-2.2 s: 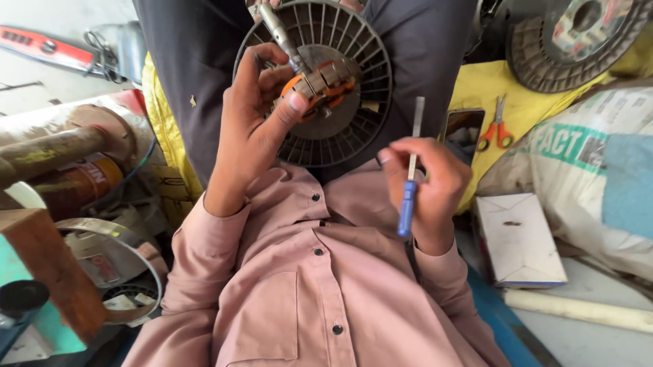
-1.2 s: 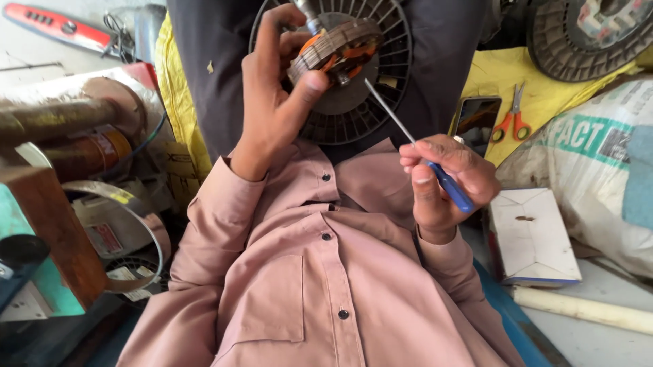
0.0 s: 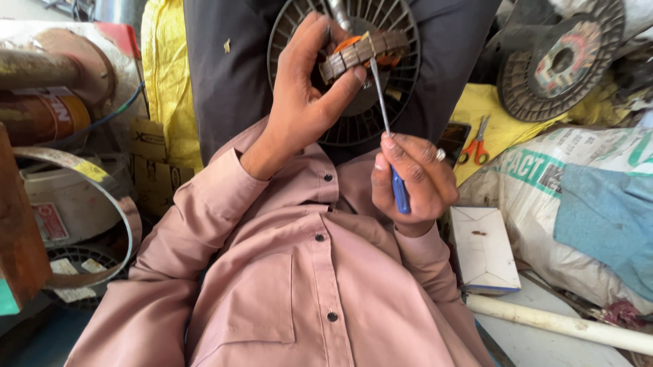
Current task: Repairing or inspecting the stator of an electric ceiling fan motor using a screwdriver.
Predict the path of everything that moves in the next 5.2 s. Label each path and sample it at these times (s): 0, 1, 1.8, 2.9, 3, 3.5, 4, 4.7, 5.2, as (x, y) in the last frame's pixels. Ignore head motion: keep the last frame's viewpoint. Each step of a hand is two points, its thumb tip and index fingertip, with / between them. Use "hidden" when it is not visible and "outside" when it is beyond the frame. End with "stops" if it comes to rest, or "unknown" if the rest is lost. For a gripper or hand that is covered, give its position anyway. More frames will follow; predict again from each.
fan stator with copper coils and shaft: (361, 53) (352, 66) (347, 66) (353, 65) (353, 65) (354, 63) (350, 62) (351, 69) (315, 50)
blue-handled screwdriver: (390, 143) (384, 152) (401, 142) (384, 154) (383, 155) (401, 127) (411, 113) (389, 124) outside
left hand: (361, 71)/(342, 53) (348, 87)/(340, 58) (343, 89)/(333, 57) (348, 87)/(340, 49) (350, 87)/(340, 51) (350, 91)/(341, 53) (351, 82)/(335, 50) (354, 88)/(337, 59) (321, 66)/(307, 58)
right hand: (385, 151)/(389, 138) (381, 153)/(383, 141) (395, 125)/(402, 139) (366, 163)/(387, 154) (367, 159)/(385, 151) (387, 113)/(398, 107) (391, 96)/(402, 94) (373, 104)/(384, 100) outside

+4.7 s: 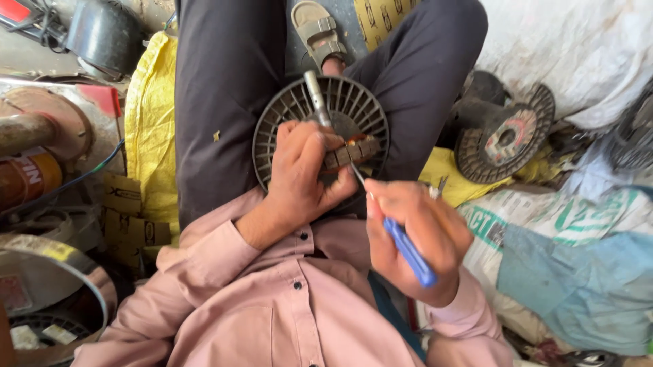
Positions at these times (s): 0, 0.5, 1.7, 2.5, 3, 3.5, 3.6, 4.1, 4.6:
fan stator with copper coils and shaft: (347, 153) (314, 133) (304, 110) (301, 115) (306, 121) stops
blue-handled screwdriver: (387, 219) (441, 109) (360, 98) (281, 83) (291, 64) (299, 31) (292, 31) (281, 92) (341, 14)
left hand: (348, 167)/(336, 145) (321, 150)/(307, 140) (304, 129)/(293, 124) (309, 145)/(305, 113) (316, 151)/(304, 123) (316, 156)/(308, 118) (315, 153)/(308, 116) (318, 154)/(306, 113) (314, 158)/(308, 113)
right hand: (371, 198)/(383, 200) (444, 102)/(445, 102) (351, 126)/(335, 118) (271, 78)/(299, 70) (276, 75)/(294, 71) (281, 47)/(302, 58) (277, 36)/(298, 49) (265, 97)/(288, 91) (320, 40)/(335, 40)

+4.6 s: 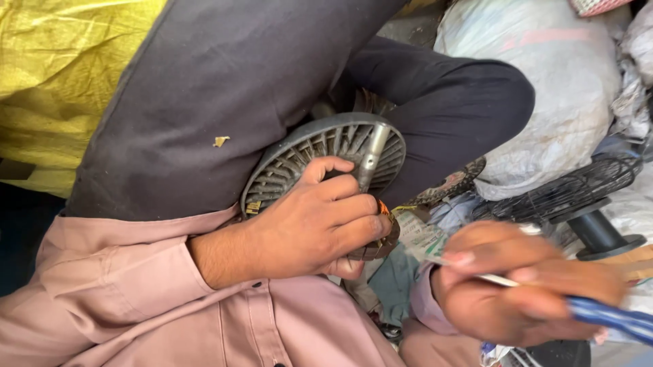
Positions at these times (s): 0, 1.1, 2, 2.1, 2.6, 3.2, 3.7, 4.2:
fan stator with copper coils and shaft: (367, 219) (400, 237) (407, 237) (407, 236) (417, 248) (410, 244) (409, 238) (409, 252)
blue-handled screwdriver: (556, 299) (413, 284) (409, 259) (410, 262) (411, 261) (414, 254) (467, 336) (426, 337)
left hand: (360, 266)/(383, 226) (392, 249)/(402, 229) (402, 245)/(411, 234) (401, 242)/(410, 233) (409, 258)/(418, 242) (403, 248)/(419, 238) (403, 245)/(419, 231) (397, 260)/(419, 244)
right hand: (509, 278)/(501, 256) (415, 295)/(417, 275) (414, 264)/(408, 249) (414, 265)/(410, 249) (418, 266)/(409, 250) (424, 257)/(413, 243) (472, 338)/(459, 317) (418, 322)/(417, 299)

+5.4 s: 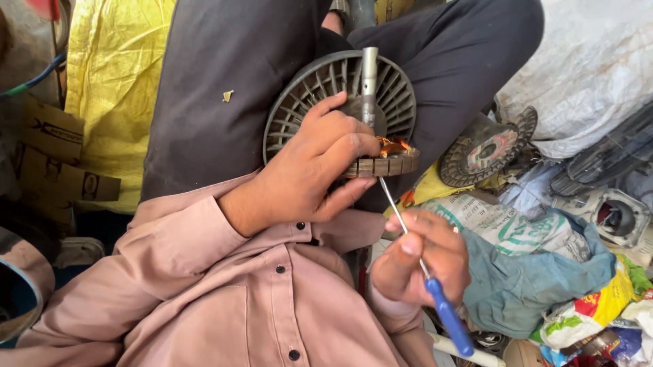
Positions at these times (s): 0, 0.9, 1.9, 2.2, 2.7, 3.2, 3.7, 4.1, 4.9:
fan stator with copper coils and shaft: (373, 158) (356, 160) (362, 163) (370, 165) (368, 164) (373, 157) (397, 153) (404, 151) (419, 155)
blue-handled screwdriver: (424, 270) (394, 237) (419, 270) (410, 262) (471, 261) (466, 153) (462, 145) (441, 140) (496, 183)
left hand: (369, 185)/(374, 154) (363, 180)/(367, 147) (362, 181)/(366, 147) (366, 186)/(371, 149) (364, 186)/(360, 142) (371, 168)/(364, 115) (379, 162)/(398, 125) (381, 162)/(412, 113) (396, 183)/(386, 137)
right hand: (416, 239)/(420, 238) (365, 188)/(378, 202) (391, 223)/(396, 234) (390, 220)/(398, 223) (389, 200)/(393, 204) (468, 147)/(433, 143) (465, 150)/(438, 141) (444, 143)/(422, 138) (489, 175)/(451, 168)

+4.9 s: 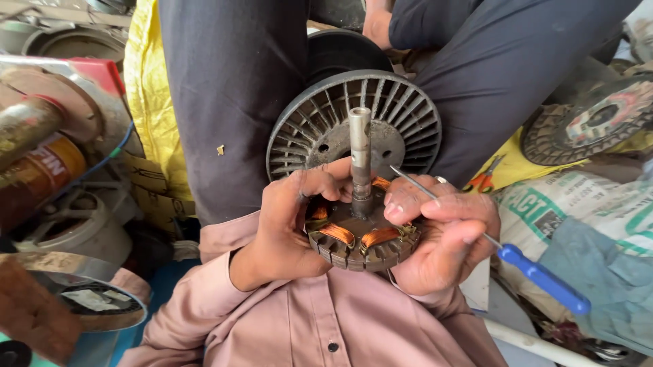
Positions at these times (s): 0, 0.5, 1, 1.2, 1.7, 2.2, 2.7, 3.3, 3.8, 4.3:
fan stator with copper coils and shaft: (361, 224) (385, 232) (385, 264) (387, 294) (397, 324) (397, 324) (417, 279) (399, 227) stops
blue-handled screwdriver: (492, 241) (480, 167) (539, 233) (542, 256) (497, 314) (502, 264) (466, 260) (438, 234) (421, 239) (436, 245)
left hand: (363, 237)/(332, 194) (377, 233)/(359, 167) (366, 231)/(351, 197) (365, 244)/(360, 207) (247, 245)/(230, 220) (264, 239)/(246, 213) (406, 243)/(394, 211) (379, 220)/(352, 196) (384, 219)/(356, 194) (384, 214)/(365, 193)
right hand: (477, 233)/(434, 214) (464, 144)/(430, 127) (537, 216)/(500, 187) (539, 245)/(527, 225) (525, 325)/(506, 282) (504, 284)/(505, 256) (488, 289)/(474, 247) (461, 256)/(445, 226) (439, 262)/(429, 235) (458, 268)/(442, 239)

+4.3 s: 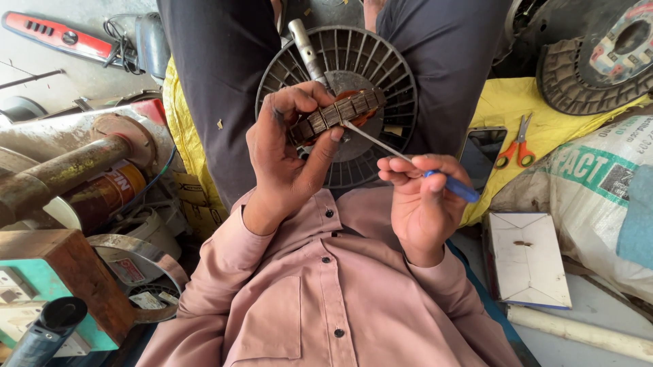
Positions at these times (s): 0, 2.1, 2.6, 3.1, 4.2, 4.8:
fan stator with copper coils and shaft: (336, 115) (301, 80) (316, 85) (319, 90) (323, 94) (315, 91)
blue-handled screwdriver: (416, 165) (407, 190) (400, 150) (391, 96) (380, 115) (282, 27)
left hand: (340, 127)/(310, 104) (301, 100)/(282, 78) (280, 80)/(281, 77) (280, 82)/(280, 75) (271, 92)/(280, 90) (260, 90)/(271, 95)
right hand: (440, 181)/(423, 161) (435, 226)/(425, 194) unknown

